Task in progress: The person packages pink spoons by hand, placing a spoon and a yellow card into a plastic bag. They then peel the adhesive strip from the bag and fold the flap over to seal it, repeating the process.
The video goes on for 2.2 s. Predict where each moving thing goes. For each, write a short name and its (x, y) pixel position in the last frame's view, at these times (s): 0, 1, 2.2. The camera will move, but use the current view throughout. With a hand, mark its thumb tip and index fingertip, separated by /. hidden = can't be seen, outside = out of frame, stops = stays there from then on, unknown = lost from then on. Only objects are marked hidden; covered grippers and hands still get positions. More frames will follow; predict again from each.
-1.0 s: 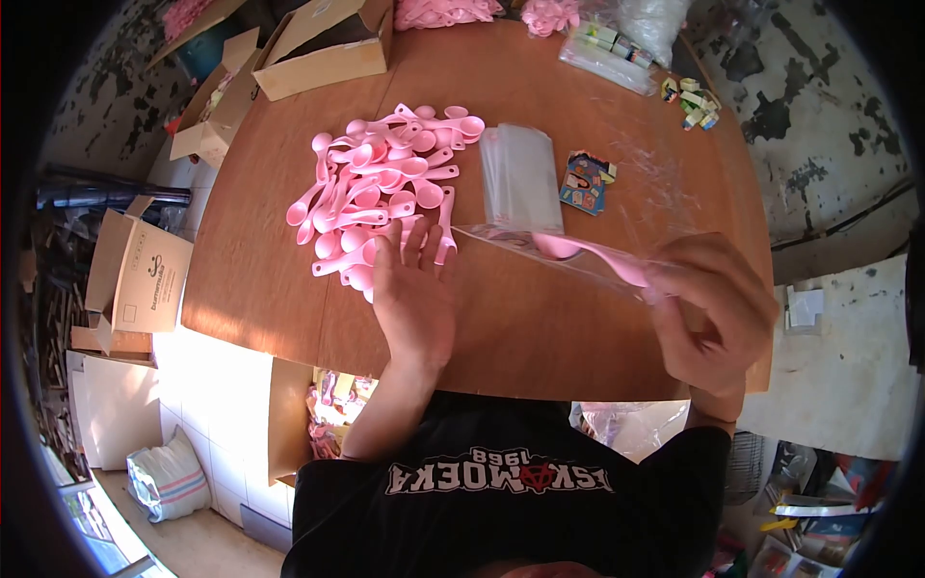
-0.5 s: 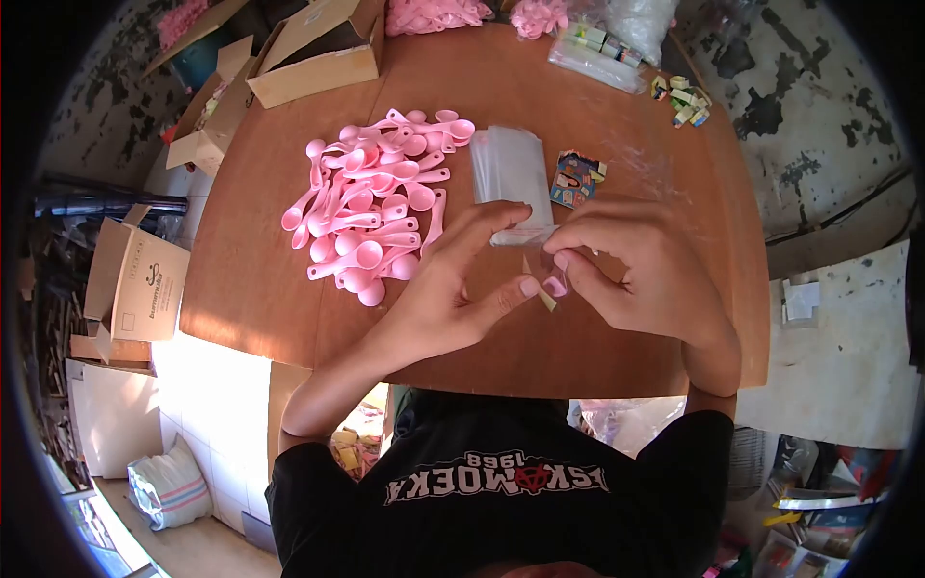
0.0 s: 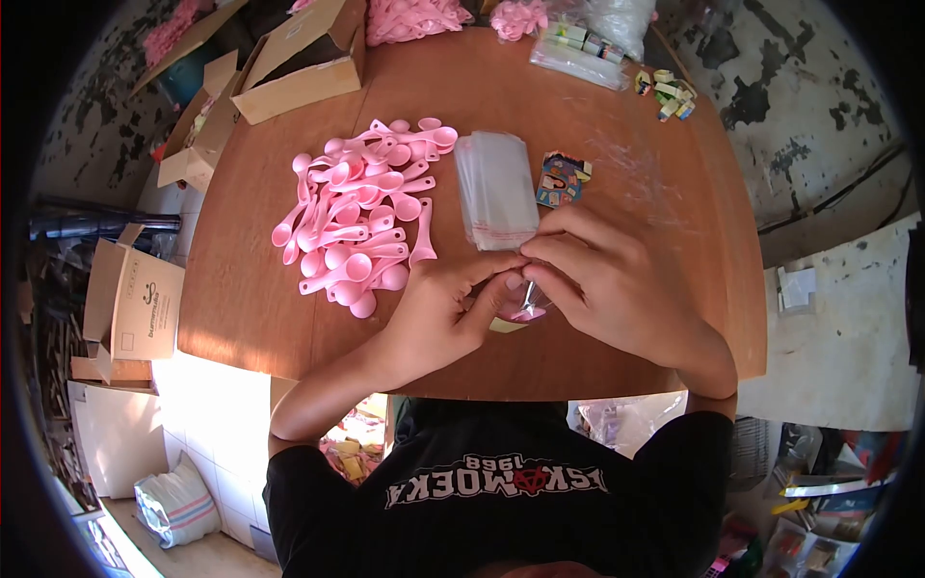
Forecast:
clear plastic bag with pink spoon and yellow card: (519, 301) (515, 270) (486, 294)
left hand: (508, 279)/(523, 268) (476, 264)/(493, 246) (462, 263)/(472, 250)
right hand: (543, 269)/(542, 252) (648, 175)/(643, 158) (515, 266)/(506, 258)

